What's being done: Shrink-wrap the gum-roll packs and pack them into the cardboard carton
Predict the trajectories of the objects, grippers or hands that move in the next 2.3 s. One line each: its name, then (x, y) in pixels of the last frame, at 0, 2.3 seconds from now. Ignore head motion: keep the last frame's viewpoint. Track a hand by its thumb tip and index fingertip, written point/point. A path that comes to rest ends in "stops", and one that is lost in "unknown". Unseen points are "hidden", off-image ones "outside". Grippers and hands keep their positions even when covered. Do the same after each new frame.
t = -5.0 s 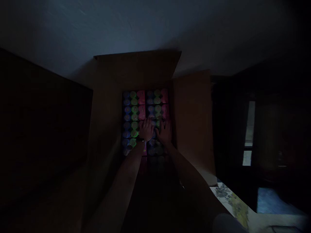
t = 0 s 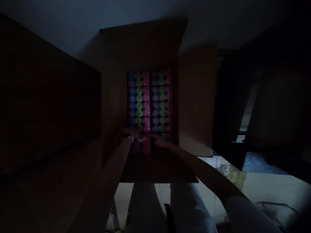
left hand: (139, 133)/(136, 134) (147, 125)/(146, 127)
right hand: (155, 143)/(146, 135) (153, 110)/(155, 109)

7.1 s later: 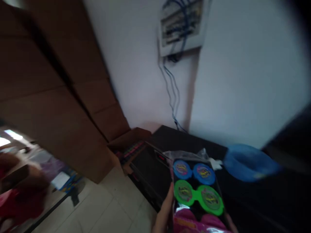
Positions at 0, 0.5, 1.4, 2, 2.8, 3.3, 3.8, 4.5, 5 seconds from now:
gum-roll pack in clear film: (197, 196) outside outside outside outside outside outside outside outside
left hand: (176, 184)/(178, 171) outside/(185, 221) (202, 209)/(207, 205) (204, 214)/(207, 210) outside/(214, 230) outside/(198, 219) outside/(201, 220) outside outside

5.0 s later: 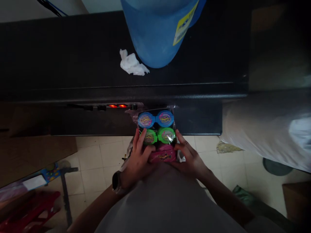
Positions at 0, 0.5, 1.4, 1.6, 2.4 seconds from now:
gum-roll pack in clear film: (157, 135) (157, 134) (155, 136) (155, 137) (193, 149)
left hand: (157, 156)/(155, 149) (157, 157)/(153, 141) (159, 162)/(153, 142) (157, 167)/(147, 142) (181, 151)/(168, 130)
right hand: (170, 157)/(172, 150) (172, 154)/(172, 149) (159, 136)/(157, 134) (162, 141)/(160, 137) (202, 164)/(214, 137)

